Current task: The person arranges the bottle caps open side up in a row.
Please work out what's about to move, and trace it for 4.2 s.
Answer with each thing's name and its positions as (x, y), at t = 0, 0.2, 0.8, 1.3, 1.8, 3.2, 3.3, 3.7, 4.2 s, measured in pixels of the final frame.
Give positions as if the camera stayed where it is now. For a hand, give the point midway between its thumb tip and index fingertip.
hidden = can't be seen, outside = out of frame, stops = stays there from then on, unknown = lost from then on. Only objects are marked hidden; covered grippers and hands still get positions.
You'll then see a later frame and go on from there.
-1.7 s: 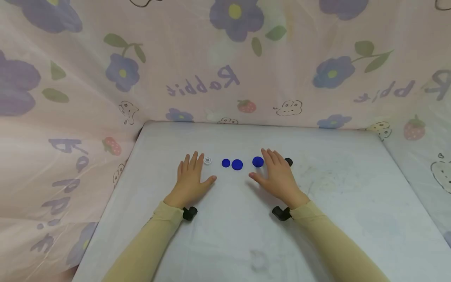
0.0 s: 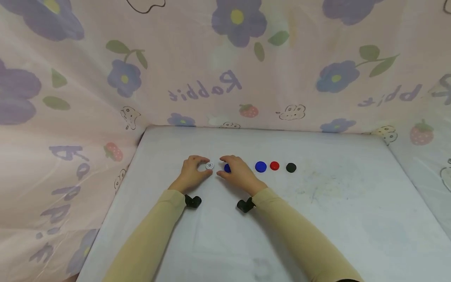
white bottle cap: (210, 166) (210, 166) (211, 167) (210, 166) (213, 168) (220, 169) (219, 169) (215, 169) (215, 173)
left hand: (211, 167) (211, 168) (212, 170) (212, 168) (215, 171) (220, 170) (219, 170) (216, 171) (214, 173)

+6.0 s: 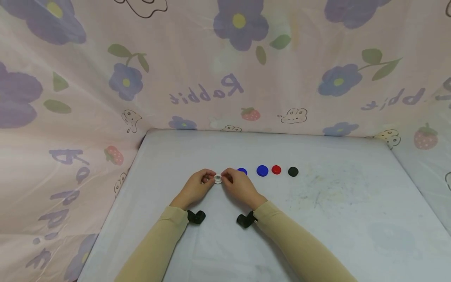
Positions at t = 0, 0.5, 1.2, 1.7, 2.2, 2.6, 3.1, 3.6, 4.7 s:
left hand: (217, 179) (217, 178) (216, 177) (230, 174) (222, 177) (225, 180) (225, 181) (226, 179) (226, 186)
right hand: (223, 179) (220, 181) (229, 178) (246, 177) (234, 181) (227, 183) (226, 183) (227, 181) (231, 188)

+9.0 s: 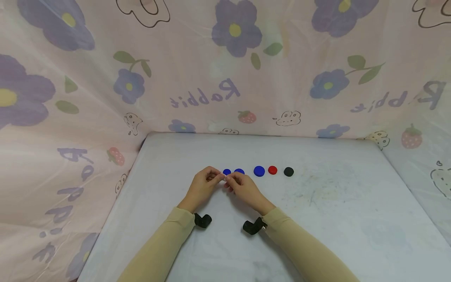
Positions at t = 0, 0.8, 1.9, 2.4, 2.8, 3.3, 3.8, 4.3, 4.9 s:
white bottle cap: (225, 178) (224, 183) (221, 184) (221, 179) (215, 177) (210, 166) (217, 166) (236, 165) (249, 170)
left hand: (224, 176) (222, 181) (221, 184) (221, 180) (215, 176) (211, 169) (220, 169) (235, 169) (247, 174)
right hand: (227, 181) (227, 186) (225, 189) (226, 182) (221, 177) (214, 168) (220, 169) (238, 168) (251, 173)

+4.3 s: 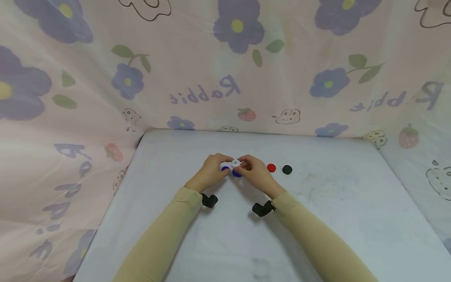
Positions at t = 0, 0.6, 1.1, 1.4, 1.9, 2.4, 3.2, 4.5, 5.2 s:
white bottle cap: (235, 163) (248, 168) (249, 171) (246, 176) (246, 177) hidden hidden (245, 178) (245, 178)
left hand: (234, 167) (247, 173) (247, 175) (244, 179) (244, 179) (253, 170) (257, 170) (250, 167) (250, 167)
right hand: (238, 166) (250, 172) (250, 176) (248, 179) (249, 180) (267, 168) (262, 170) (254, 167) (255, 166)

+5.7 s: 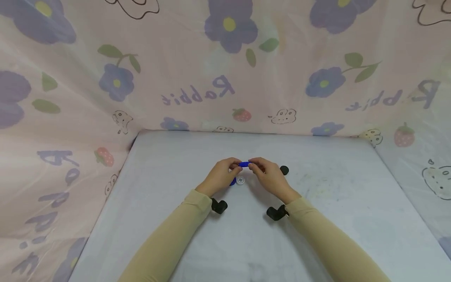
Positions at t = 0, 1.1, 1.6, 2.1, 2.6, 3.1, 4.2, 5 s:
large blue bottle cap: (245, 164) (244, 165) (246, 169) (247, 171) (252, 171) (257, 172) (256, 173) (252, 176)
left hand: (244, 167) (244, 165) (244, 166) (245, 169) (250, 171) (255, 175) (255, 178) (248, 181)
right hand: (251, 164) (251, 163) (250, 169) (251, 173) (255, 174) (261, 175) (261, 176) (258, 178)

